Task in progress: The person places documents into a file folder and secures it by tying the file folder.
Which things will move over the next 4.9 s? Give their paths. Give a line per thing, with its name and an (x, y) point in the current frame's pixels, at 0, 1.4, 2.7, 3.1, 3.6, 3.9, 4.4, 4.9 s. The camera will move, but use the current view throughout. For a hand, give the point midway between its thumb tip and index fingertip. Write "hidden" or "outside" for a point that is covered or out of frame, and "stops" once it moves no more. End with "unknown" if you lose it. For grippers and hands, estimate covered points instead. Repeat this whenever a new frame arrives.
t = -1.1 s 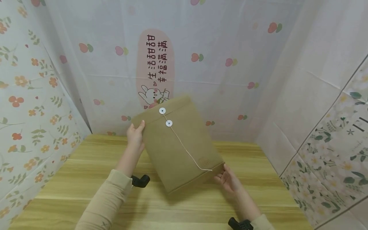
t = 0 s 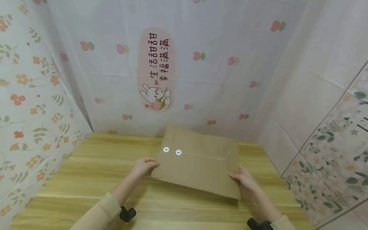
brown kraft file envelope with string closure: (198, 162) (218, 179) stops
left hand: (161, 163) (181, 190) (186, 180) stops
right hand: (232, 170) (256, 182) (218, 187) (219, 181) (207, 165) (193, 164) (189, 166) (196, 165)

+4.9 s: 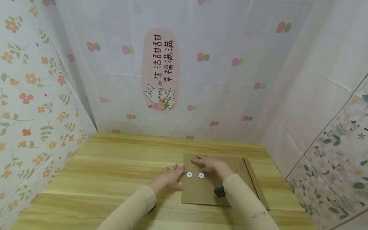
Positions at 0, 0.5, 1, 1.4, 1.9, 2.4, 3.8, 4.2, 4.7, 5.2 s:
left hand: (188, 182) (192, 170) (195, 170) (192, 171) (187, 176) (179, 182) (179, 191) (182, 173) (186, 172) (186, 173)
right hand: (198, 166) (198, 167) (198, 167) (198, 167) (198, 167) (198, 167) (199, 164) (195, 174) (185, 196) (189, 193)

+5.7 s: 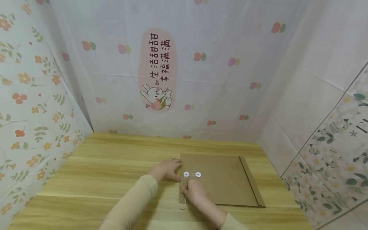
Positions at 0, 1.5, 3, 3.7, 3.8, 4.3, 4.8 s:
left hand: (184, 172) (184, 173) (184, 173) (185, 171) (187, 170) (191, 168) (187, 171)
right hand: (185, 194) (218, 184) (190, 168) (192, 163) stops

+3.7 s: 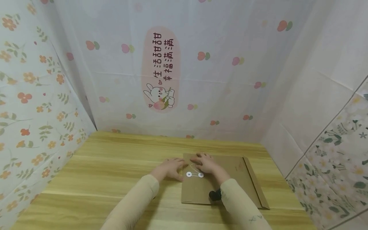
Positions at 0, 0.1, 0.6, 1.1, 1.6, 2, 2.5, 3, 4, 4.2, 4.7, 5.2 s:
left hand: (188, 172) (190, 170) (194, 168) (190, 171) (186, 177) (185, 178) (183, 180) (189, 183) (168, 164) (160, 151) (153, 136) (152, 134)

